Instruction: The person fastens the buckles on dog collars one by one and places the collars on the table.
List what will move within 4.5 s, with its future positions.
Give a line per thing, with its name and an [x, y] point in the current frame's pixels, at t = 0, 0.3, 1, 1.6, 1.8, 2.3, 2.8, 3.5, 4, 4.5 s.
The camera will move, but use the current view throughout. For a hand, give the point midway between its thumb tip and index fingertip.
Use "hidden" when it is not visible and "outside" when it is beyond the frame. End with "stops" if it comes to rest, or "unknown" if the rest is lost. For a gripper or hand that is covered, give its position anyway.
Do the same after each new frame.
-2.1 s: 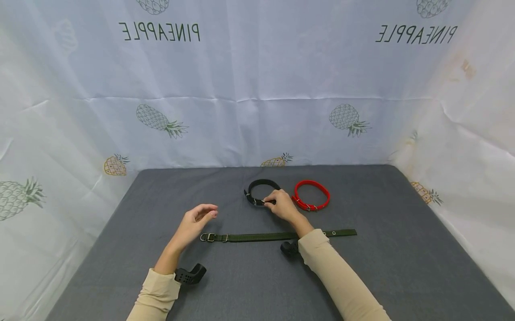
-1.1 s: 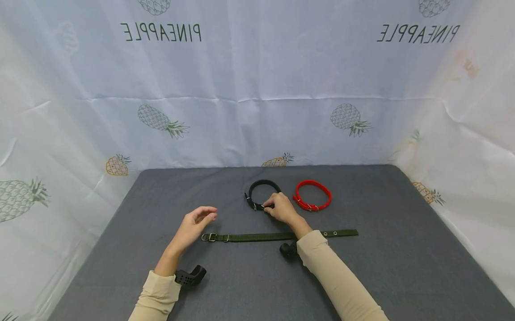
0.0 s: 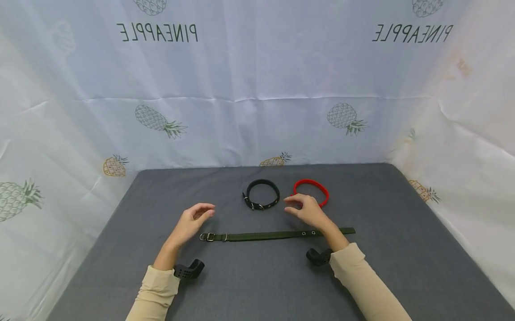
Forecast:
olive green dog collar: [277, 235] [277, 235] [277, 235] [277, 235] [277, 235] [277, 235] [278, 235] [278, 228] [278, 220] [279, 207]
left hand: [212, 212] [210, 215] [208, 224] [208, 232] [209, 234] [211, 240] [211, 240] [209, 230] [208, 220] [208, 213]
right hand: [285, 207] [301, 214] [327, 222] [345, 230] [347, 231] [346, 235] [347, 234] [348, 227] [350, 216] [350, 207]

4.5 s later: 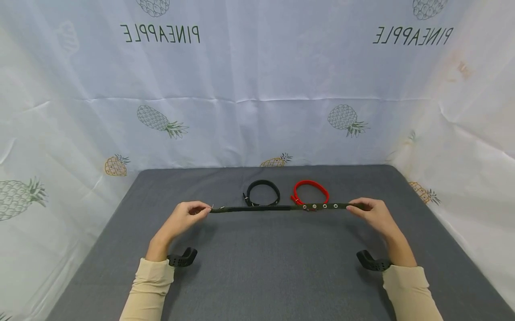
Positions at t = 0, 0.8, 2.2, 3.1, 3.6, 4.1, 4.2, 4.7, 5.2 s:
left hand: [209, 213] [218, 199] [249, 196] [254, 192] [262, 194] [264, 195] [265, 196] [268, 199] [270, 204]
right hand: [350, 208] [343, 193] [299, 193] [283, 197] [282, 197] [283, 199] [283, 199] [283, 202] [278, 201]

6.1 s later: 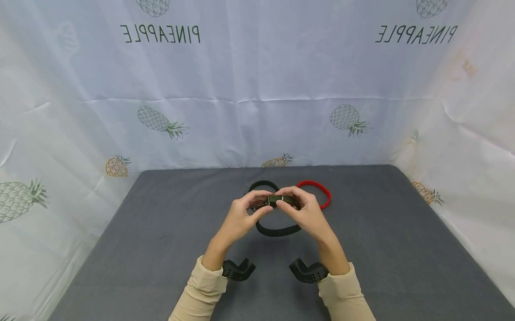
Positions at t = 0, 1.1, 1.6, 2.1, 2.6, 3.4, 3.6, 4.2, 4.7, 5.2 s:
left hand: [272, 204] [273, 204] [270, 201] [269, 202] [270, 203] [266, 200] [265, 199] [259, 195] [248, 189] [255, 190]

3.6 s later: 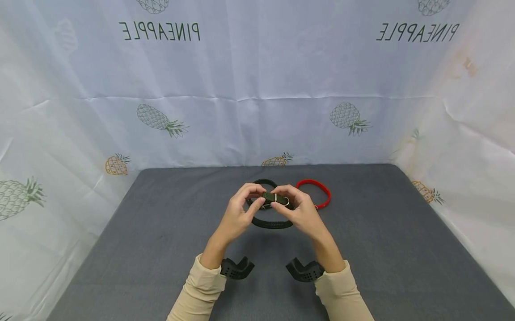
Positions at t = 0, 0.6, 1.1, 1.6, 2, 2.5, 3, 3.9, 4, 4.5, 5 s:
left hand: [265, 198] [259, 194] [247, 187] [254, 188] [264, 195] [270, 200] stops

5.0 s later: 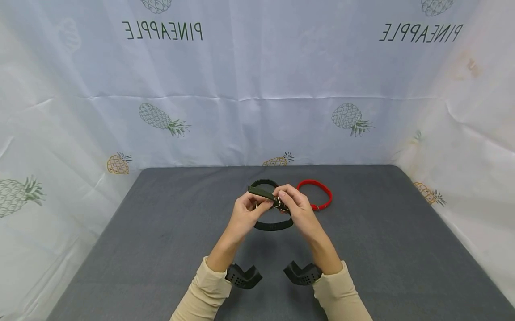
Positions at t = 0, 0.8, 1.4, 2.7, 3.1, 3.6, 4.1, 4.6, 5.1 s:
right hand: [276, 195] [280, 197] [277, 199] [287, 198] [287, 201] [288, 204] [286, 206] [285, 205] [284, 200]

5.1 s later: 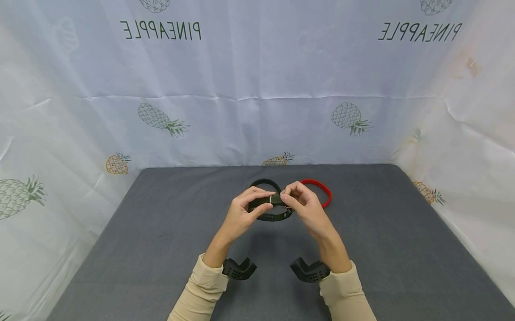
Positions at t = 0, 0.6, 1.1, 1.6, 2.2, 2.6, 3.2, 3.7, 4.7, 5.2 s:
left hand: [274, 202] [272, 202] [273, 202] [273, 203] [272, 202] [273, 204] [271, 202] [259, 192] [256, 190] [254, 191]

